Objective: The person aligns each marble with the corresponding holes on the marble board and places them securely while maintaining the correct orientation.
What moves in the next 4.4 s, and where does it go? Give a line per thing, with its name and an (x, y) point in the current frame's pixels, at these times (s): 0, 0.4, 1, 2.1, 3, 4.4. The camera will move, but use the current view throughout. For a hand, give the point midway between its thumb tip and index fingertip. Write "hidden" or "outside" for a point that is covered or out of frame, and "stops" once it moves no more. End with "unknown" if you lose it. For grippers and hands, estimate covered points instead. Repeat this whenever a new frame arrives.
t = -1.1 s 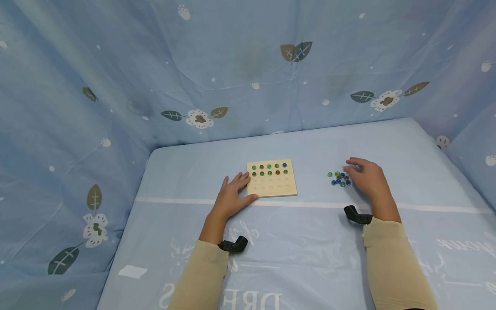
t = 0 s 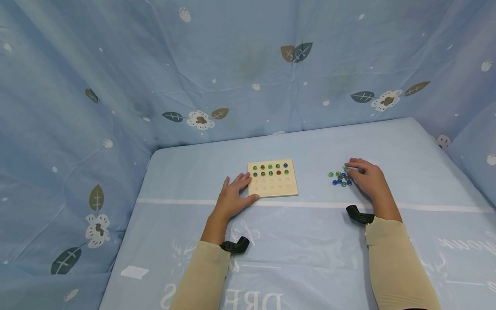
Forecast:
green glass marble: (346, 169) (346, 169) (346, 169) (347, 168) (329, 158) (287, 178)
right hand: (346, 166) (345, 166) (346, 167) (346, 167) (327, 155) (285, 177)

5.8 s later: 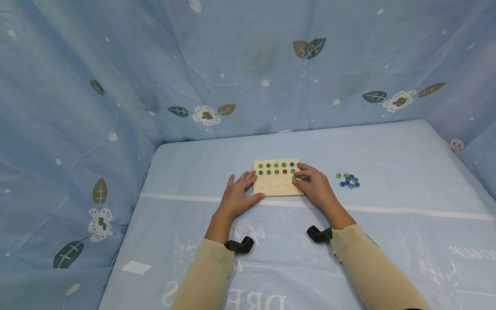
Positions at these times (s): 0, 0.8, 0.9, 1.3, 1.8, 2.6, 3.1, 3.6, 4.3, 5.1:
right hand: (291, 179) (301, 169) (304, 167) (320, 163) (337, 164) (337, 171) (336, 173) (336, 174) (336, 173) (332, 170)

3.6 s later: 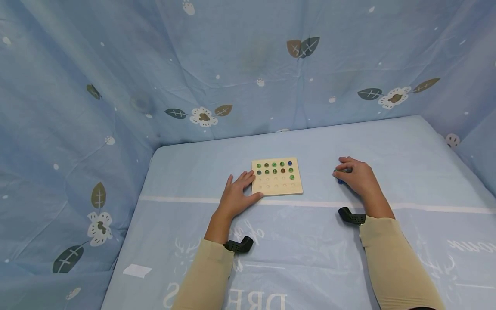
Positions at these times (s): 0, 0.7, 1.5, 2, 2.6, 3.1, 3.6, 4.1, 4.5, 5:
green glass marble: (335, 172) (335, 172) (331, 169) (318, 169) (302, 176) (295, 181) (294, 183) stops
right hand: (334, 172) (334, 171) (329, 168) (315, 170) (299, 176) (292, 183) stops

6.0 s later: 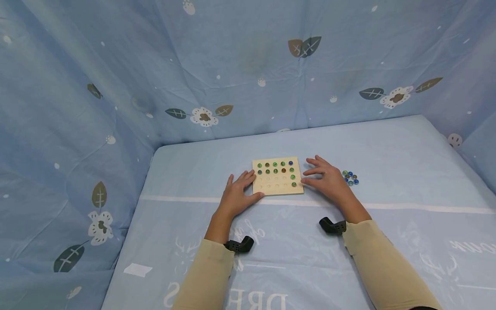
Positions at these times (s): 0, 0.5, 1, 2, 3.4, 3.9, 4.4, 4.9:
yellow-green glass marble: (345, 173) hidden hidden (343, 171) (342, 171) (338, 167) (328, 165) (306, 166)
right hand: (301, 179) (317, 171) (338, 166) (341, 170) (339, 171) (336, 167) (326, 164) (303, 166)

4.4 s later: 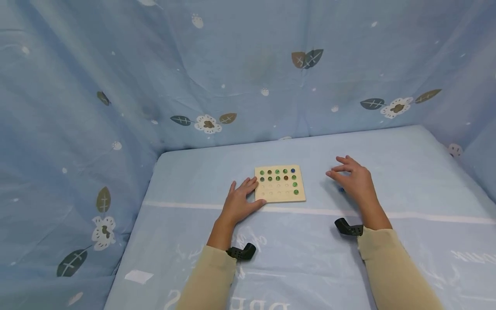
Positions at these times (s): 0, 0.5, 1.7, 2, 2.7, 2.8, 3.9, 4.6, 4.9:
yellow-green glass marble: (330, 172) (308, 173) (286, 184) stops
right hand: (328, 171) (305, 172) (282, 185) (282, 185) (282, 184) (282, 184) (291, 181) (325, 172) (339, 175)

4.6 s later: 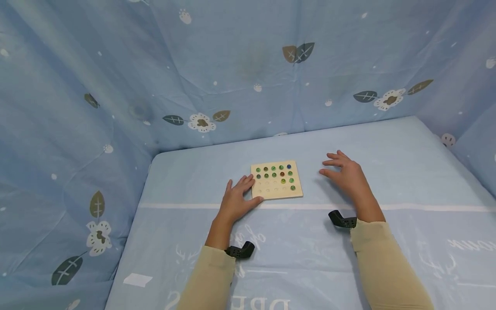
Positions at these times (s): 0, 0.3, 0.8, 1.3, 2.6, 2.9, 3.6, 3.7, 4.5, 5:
blue glass marble: (338, 184) (338, 184) (339, 183) (337, 181) (325, 176) (310, 173) (289, 182) (288, 183) (286, 187) (285, 187)
right hand: (320, 168) (335, 170) (339, 183) (336, 183) (323, 177) (307, 174) (284, 183) (284, 184) (281, 190) unknown

